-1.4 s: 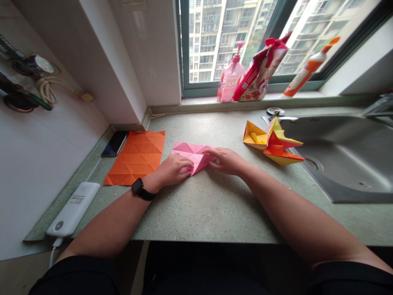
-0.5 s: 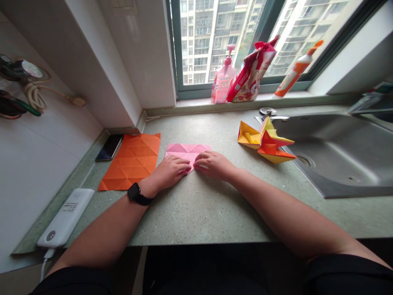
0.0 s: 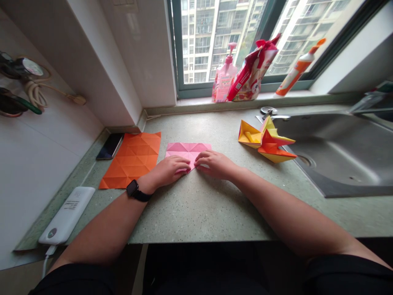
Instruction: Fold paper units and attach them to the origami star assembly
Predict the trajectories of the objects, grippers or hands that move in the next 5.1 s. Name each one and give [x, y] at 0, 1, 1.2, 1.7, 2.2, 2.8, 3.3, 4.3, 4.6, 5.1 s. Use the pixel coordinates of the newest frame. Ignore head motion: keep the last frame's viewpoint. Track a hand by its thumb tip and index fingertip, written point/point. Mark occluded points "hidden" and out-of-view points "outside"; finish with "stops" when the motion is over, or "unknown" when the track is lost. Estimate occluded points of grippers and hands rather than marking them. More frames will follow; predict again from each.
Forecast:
left hand: [189, 171]/[192, 172] [188, 174]/[192, 176] [187, 176]/[191, 177] [188, 175]/[190, 177] [187, 174]/[188, 177] [185, 175]/[191, 177] [187, 174]/[193, 174] [185, 162]/[188, 160] [184, 160]/[183, 159] [185, 162]/[183, 159]
right hand: [198, 168]/[194, 168] [195, 174]/[189, 174] [195, 175]/[190, 175] [195, 174]/[190, 176] [207, 159]/[206, 161] [216, 151]/[213, 154] [196, 168]/[192, 169] [200, 163]/[198, 166] [199, 166]/[197, 167] [198, 171]/[194, 172]

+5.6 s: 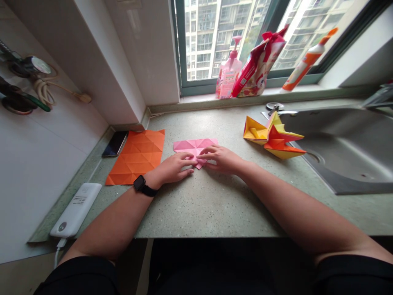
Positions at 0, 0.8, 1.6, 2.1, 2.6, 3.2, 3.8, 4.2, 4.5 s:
pink origami paper: [196, 152] [198, 150] [198, 150] [198, 150] [198, 150] [199, 149] [201, 157] [194, 160] [197, 154]
left hand: [193, 171]/[199, 167] [195, 175]/[201, 170] [185, 160]/[185, 160] [176, 155]/[176, 152] [197, 176]/[199, 172] [200, 178]/[206, 170] [190, 164]/[190, 157] [189, 162]/[189, 154] [192, 167]/[193, 156]
right hand: [203, 165]/[196, 161] [202, 165]/[199, 166] [200, 165]/[200, 165] [201, 164]/[200, 166] [207, 162]/[200, 166] [210, 161]/[197, 162] [207, 160]/[197, 159] [210, 167]/[194, 166] [207, 163]/[195, 158]

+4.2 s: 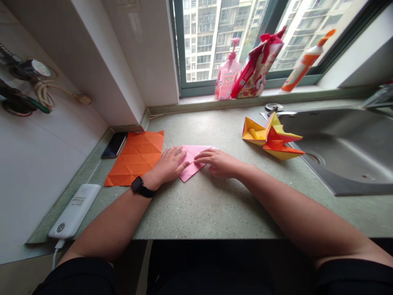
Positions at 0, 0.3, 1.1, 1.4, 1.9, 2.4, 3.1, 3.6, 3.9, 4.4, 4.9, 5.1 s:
left hand: [188, 163]/[188, 155] [191, 168]/[192, 157] [186, 164]/[189, 148] [186, 162]/[189, 148] [184, 159]/[190, 148] [185, 159]/[191, 153] [193, 162]/[198, 161] [195, 167]/[200, 161] [196, 168]/[200, 162] [194, 169]/[199, 165] [197, 170]/[198, 162] [197, 170]/[199, 160]
right hand: [209, 168]/[193, 167] [206, 164]/[194, 159] [203, 164]/[196, 159] [204, 163]/[196, 159] [205, 157]/[198, 152] [205, 156]/[198, 150] [202, 154]/[200, 155] [202, 158]/[201, 162] [203, 158]/[201, 161] [202, 160]/[200, 162] stops

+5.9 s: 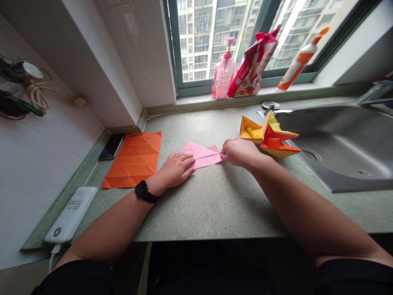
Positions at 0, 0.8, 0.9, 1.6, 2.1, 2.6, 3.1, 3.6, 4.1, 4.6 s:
left hand: [195, 170]/[196, 163] [189, 165]/[188, 165] [186, 163]/[184, 165] [184, 165]/[185, 158] [189, 171]/[191, 164] [196, 170]/[194, 163] [195, 171]/[194, 163] [182, 167]/[179, 168] [171, 171]/[172, 164] [179, 158]/[179, 160]
right hand: [222, 152]/[222, 155] [198, 162]/[196, 164] [199, 162]/[196, 164] [199, 163]/[195, 164] [198, 164]/[195, 164] [203, 161]/[203, 166] [209, 150]/[206, 151] [200, 164]/[199, 165] [200, 168]/[198, 165] [200, 165]/[199, 158]

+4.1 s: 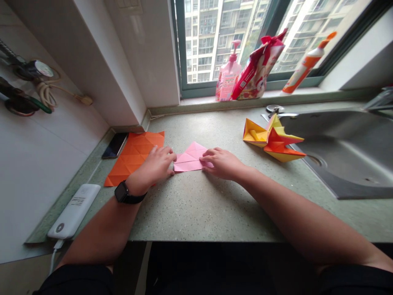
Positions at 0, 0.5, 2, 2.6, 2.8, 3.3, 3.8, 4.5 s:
left hand: [173, 171]/[174, 165] [182, 159]/[182, 161] [189, 166]/[192, 167] [195, 178]/[192, 166] [191, 173]/[194, 166] [193, 171]/[194, 168] [193, 171]/[192, 172] [184, 161]/[192, 153]
right hand: [202, 169]/[201, 166] [203, 166]/[201, 160] [209, 158]/[199, 157] [207, 164]/[198, 165] [207, 165]/[198, 165] [205, 168]/[196, 165] [204, 170]/[196, 163] [207, 158]/[199, 152]

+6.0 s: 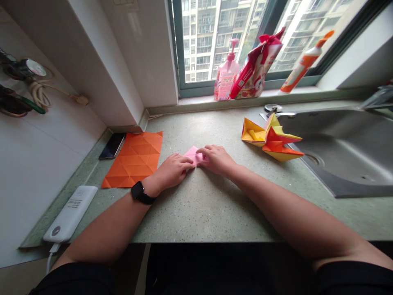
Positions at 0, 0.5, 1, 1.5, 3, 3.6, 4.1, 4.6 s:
left hand: [187, 170]/[196, 170] [187, 170]/[196, 171] [186, 171]/[195, 172] [191, 171]/[196, 171] [174, 169]/[172, 173] [189, 170]/[193, 167] [191, 173]/[194, 170] [187, 172]/[188, 172]
right hand: [197, 163]/[196, 156] [206, 164]/[205, 149] [218, 163]/[212, 148] [210, 149]/[206, 149] [200, 168]/[195, 168] [200, 161]/[197, 163] [199, 163]/[197, 156] [214, 163]/[211, 144]

